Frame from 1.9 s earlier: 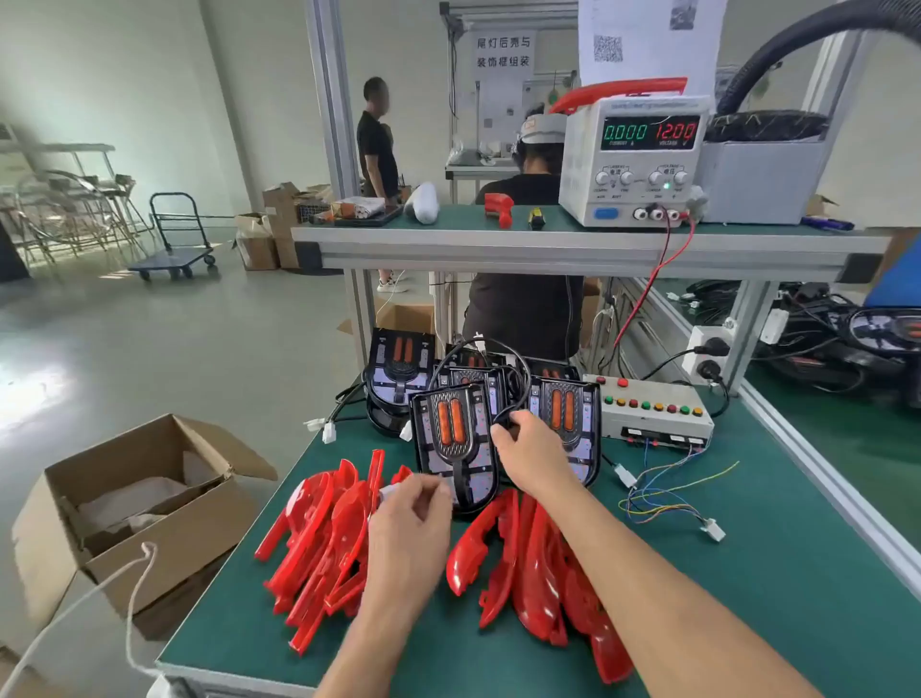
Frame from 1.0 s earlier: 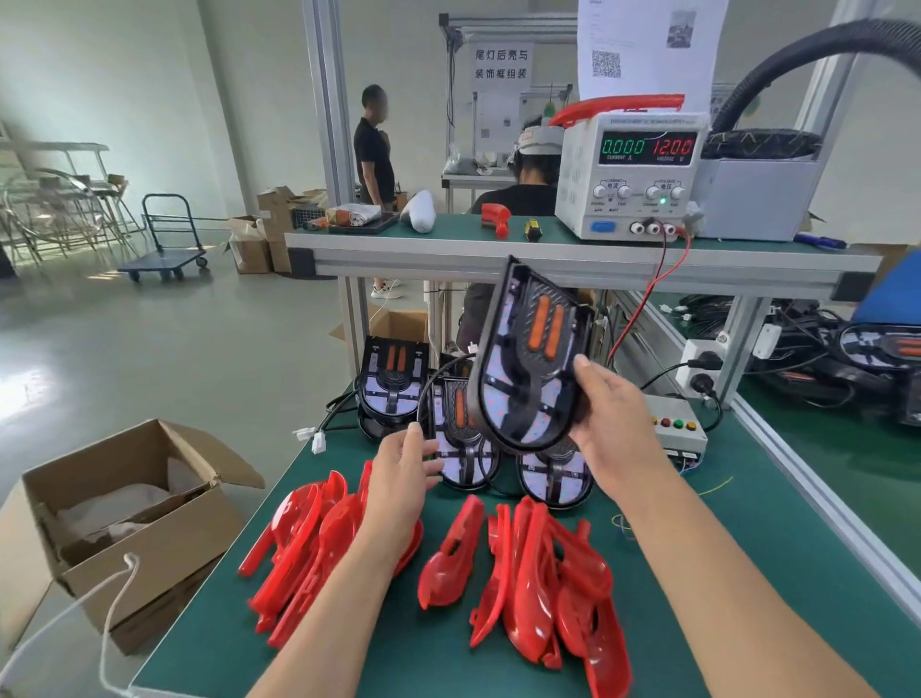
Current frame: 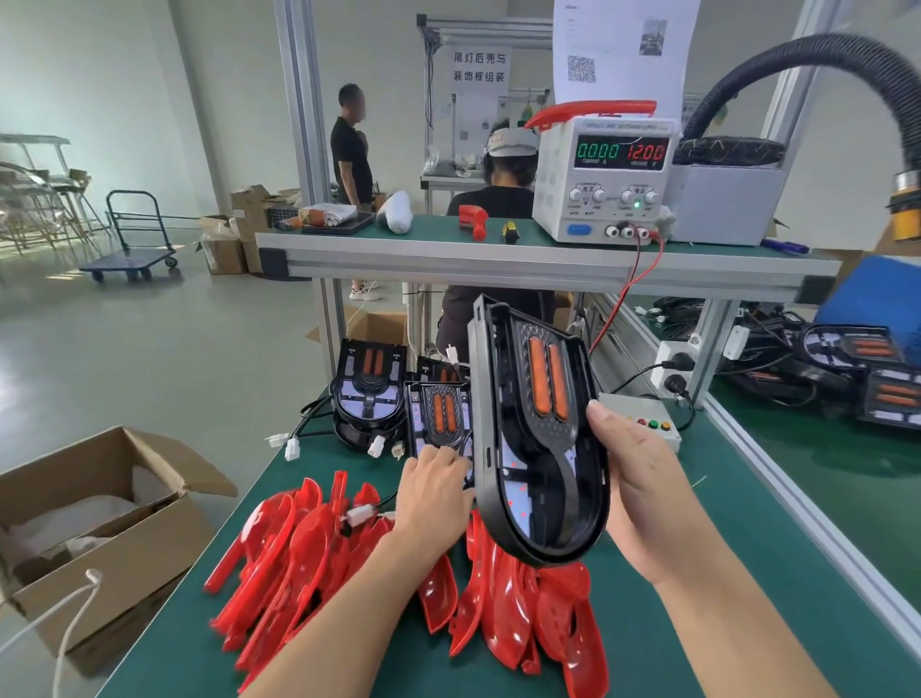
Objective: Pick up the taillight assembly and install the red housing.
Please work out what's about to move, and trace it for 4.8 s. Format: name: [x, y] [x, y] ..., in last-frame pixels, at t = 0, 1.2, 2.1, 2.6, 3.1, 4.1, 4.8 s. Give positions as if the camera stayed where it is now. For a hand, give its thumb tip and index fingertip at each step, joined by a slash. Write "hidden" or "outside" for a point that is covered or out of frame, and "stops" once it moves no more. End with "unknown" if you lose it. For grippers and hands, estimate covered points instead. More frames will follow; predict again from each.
black taillight assembly with cable: [540, 429] [523, 444] [439, 396] [453, 442] [478, 467] [521, 528] [584, 538]
red plastic housing piece: [566, 583] [566, 583] [566, 583] [549, 548] [545, 578] [644, 519] [635, 470]
left hand: [471, 494]/[465, 471] [494, 407]/[494, 396] [375, 371]/[443, 355] [391, 406]/[453, 400] [419, 426]/[479, 426] [504, 449]/[536, 470] [530, 426]/[570, 469]
right hand: [586, 402]/[532, 405] [577, 418]/[546, 428] [602, 435]/[588, 452] [541, 540]/[568, 546] [614, 543]/[629, 556] [608, 521]/[604, 518] [579, 454]/[582, 459]

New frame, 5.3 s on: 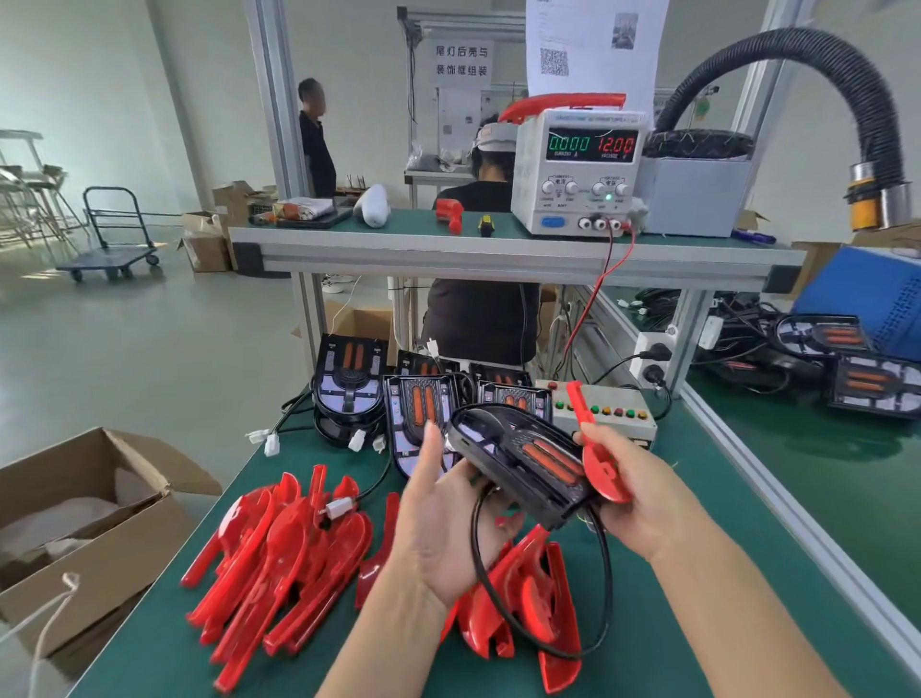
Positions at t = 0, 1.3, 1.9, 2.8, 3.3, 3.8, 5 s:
black taillight assembly with cable: [521, 463] [522, 512] [513, 514] [512, 516] [509, 518] [506, 505] [537, 529]
red plastic housing piece: [597, 453] [581, 448] [547, 474] [541, 451] [527, 459] [531, 466] [544, 485]
left hand: [456, 426]/[519, 444] [471, 455]/[537, 489] [470, 463]/[534, 501] [469, 471]/[525, 489] [474, 476]/[523, 497] [455, 466]/[517, 486] [504, 450]/[518, 481]
right hand: [572, 429]/[574, 440] [594, 459]/[566, 421] [542, 544]/[536, 441] [572, 473]/[568, 460] [569, 487]/[566, 484] [604, 504]/[565, 504] [595, 520]/[585, 497]

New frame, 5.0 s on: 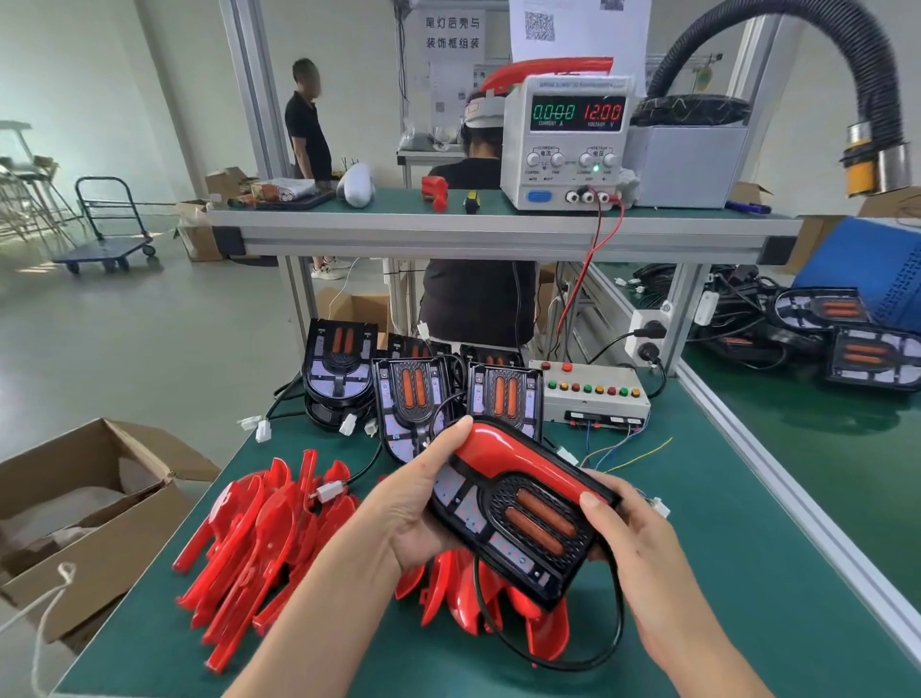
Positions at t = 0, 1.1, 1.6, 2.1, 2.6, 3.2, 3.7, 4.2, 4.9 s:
black taillight assembly with cable: [521, 508] [522, 516] [520, 518] [518, 520] [524, 525] [520, 530] [536, 525] [537, 529] [585, 514]
red plastic housing piece: [527, 463] [526, 467] [523, 468] [522, 476] [527, 451] [532, 461] [540, 470] [537, 473] [604, 481]
left hand: [486, 430]/[503, 461] [469, 431]/[503, 457] [471, 430]/[498, 457] [473, 444]/[496, 460] [502, 442]/[512, 445] [495, 450]/[509, 449] [469, 439]/[512, 461] [466, 438]/[506, 463] [463, 426]/[504, 458]
right hand: [580, 497]/[570, 475] [580, 497]/[567, 471] [582, 500]/[568, 473] [581, 516]/[561, 484] [488, 433]/[499, 445] [504, 435]/[498, 428] [585, 492]/[555, 464] [577, 493]/[550, 467] [615, 531]/[580, 512]

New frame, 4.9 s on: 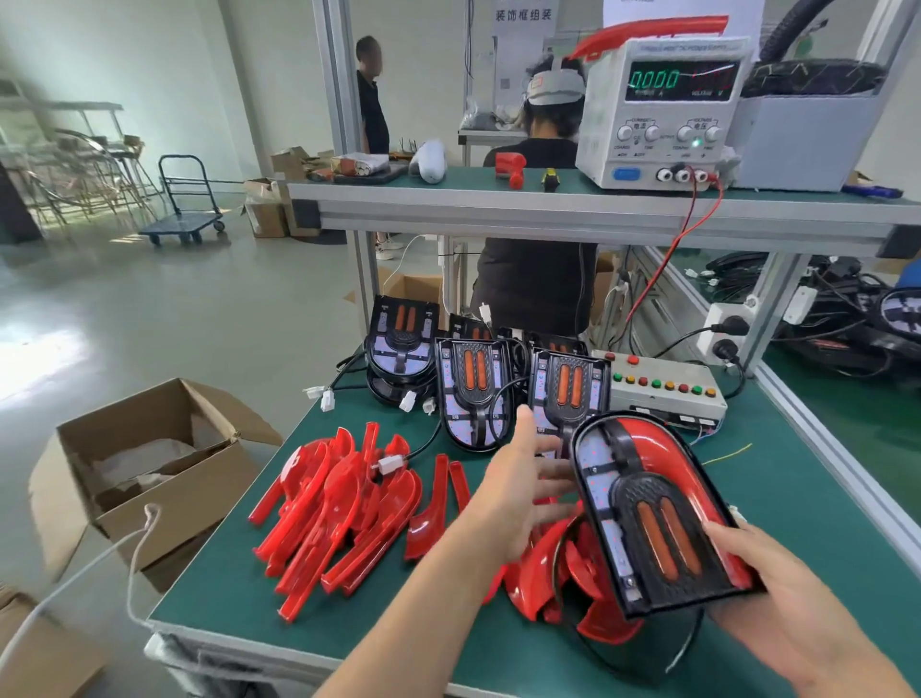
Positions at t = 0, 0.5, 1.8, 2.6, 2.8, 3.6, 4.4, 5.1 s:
black taillight assembly with cable: [662, 515] [679, 503] [649, 504] [652, 504] [652, 503] [664, 509] [664, 511] [651, 508]
red plastic housing piece: [686, 482] [704, 474] [677, 474] [681, 473] [681, 473] [697, 481] [693, 482] [680, 478]
red plastic housing piece: [460, 486] [466, 530] [501, 428] [614, 476] [612, 467] [526, 498] [542, 520] [542, 520]
red plastic housing piece: [429, 515] [429, 515] [429, 515] [429, 515] [429, 515] [429, 515] [431, 517] [437, 543]
left hand: [533, 411]/[572, 449] [454, 487]/[485, 472] [485, 461]/[472, 463] [610, 502]/[605, 511] [623, 506]/[607, 506] [523, 531]/[511, 533] [437, 536]/[424, 531] [435, 472]/[435, 452]
right hand: [697, 536]/[657, 512] [718, 523]/[674, 503] [681, 519]/[643, 501] [678, 525]/[648, 500] [672, 520]/[645, 492] [698, 535]/[661, 499] [696, 547]/[663, 520] [682, 536]/[650, 505]

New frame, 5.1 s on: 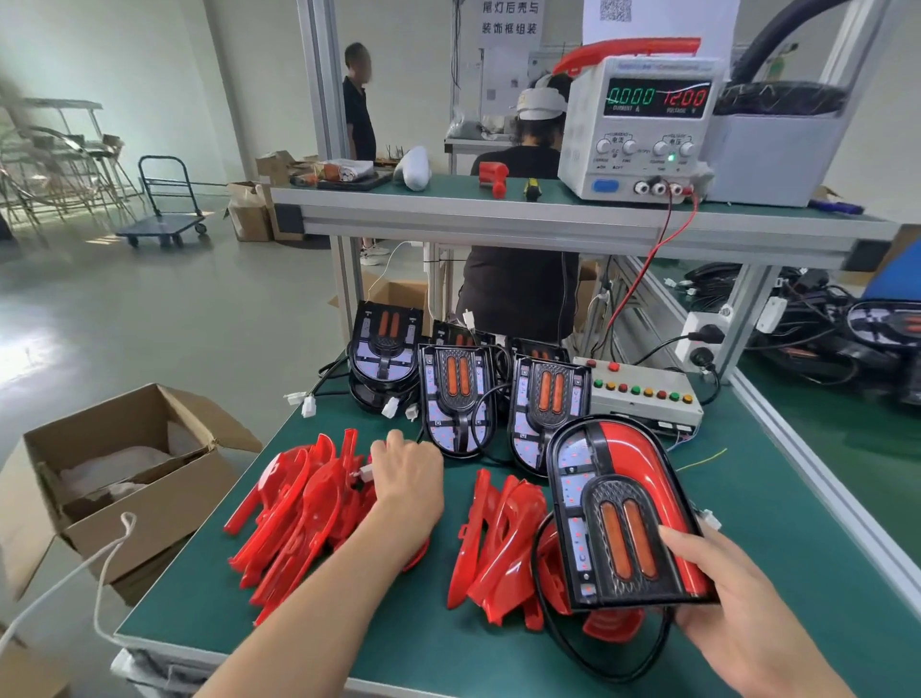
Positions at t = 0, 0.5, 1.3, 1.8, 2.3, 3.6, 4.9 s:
red plastic housing piece: [655, 482] [662, 486] [670, 495] [664, 492] [662, 490] stops
red plastic housing piece: [417, 550] [411, 514] [414, 557] [445, 549] stops
red plastic housing piece: [356, 540] [356, 540] [356, 540] [356, 540] [368, 523] [572, 481] [579, 483]
left hand: [416, 478]/[416, 459] [422, 449]/[432, 426] [405, 610]/[385, 608] [457, 606]/[441, 583] [354, 599]/[340, 575] [583, 520]/[564, 518] [591, 529]/[559, 450]

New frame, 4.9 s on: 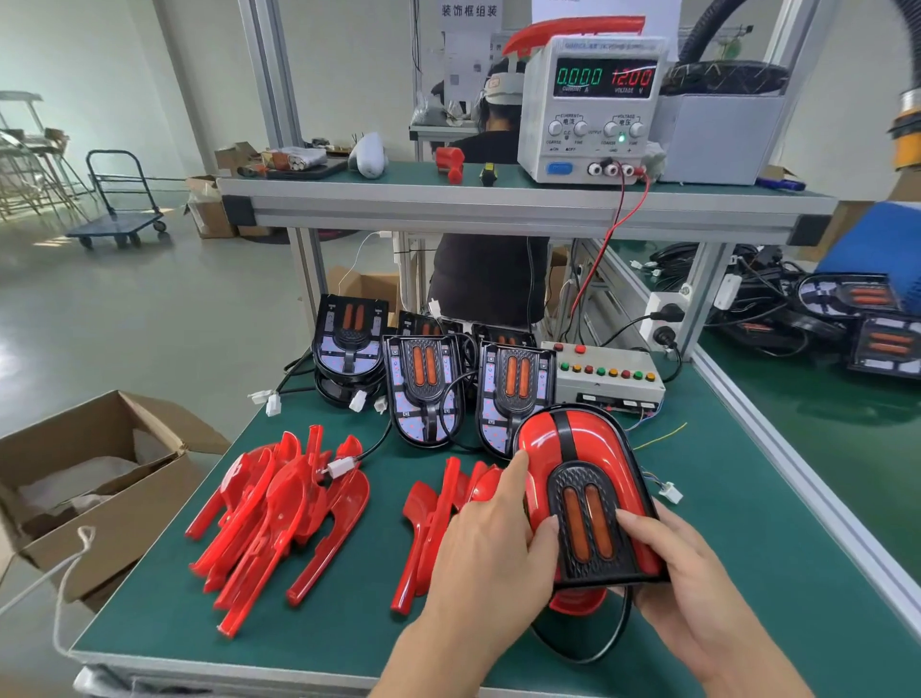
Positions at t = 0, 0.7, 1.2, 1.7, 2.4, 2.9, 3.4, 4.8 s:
black taillight assembly with cable: [587, 496] [594, 496] [589, 490] [583, 480] [593, 468] [574, 474] [556, 482] [555, 481]
red plastic housing piece: [614, 463] [621, 461] [614, 454] [608, 448] [616, 436] [595, 441] [580, 451] [578, 450]
red plastic housing piece: [538, 463] [544, 477] [539, 469] [539, 464] [536, 456] [520, 464] [509, 477] [507, 480]
left hand: [551, 508]/[519, 433] [572, 529]/[516, 450] [573, 518]/[557, 491] [576, 508]/[561, 480] [585, 512]/[576, 492] [483, 436]/[545, 447] [471, 445]/[517, 452] [501, 440]/[518, 454]
right hand: [612, 515]/[584, 490] [624, 516]/[588, 497] [619, 488]/[587, 473] [635, 478]/[645, 470] [569, 539]/[573, 528] [551, 543]/[553, 540] [518, 553]/[540, 587] [523, 568]/[524, 559]

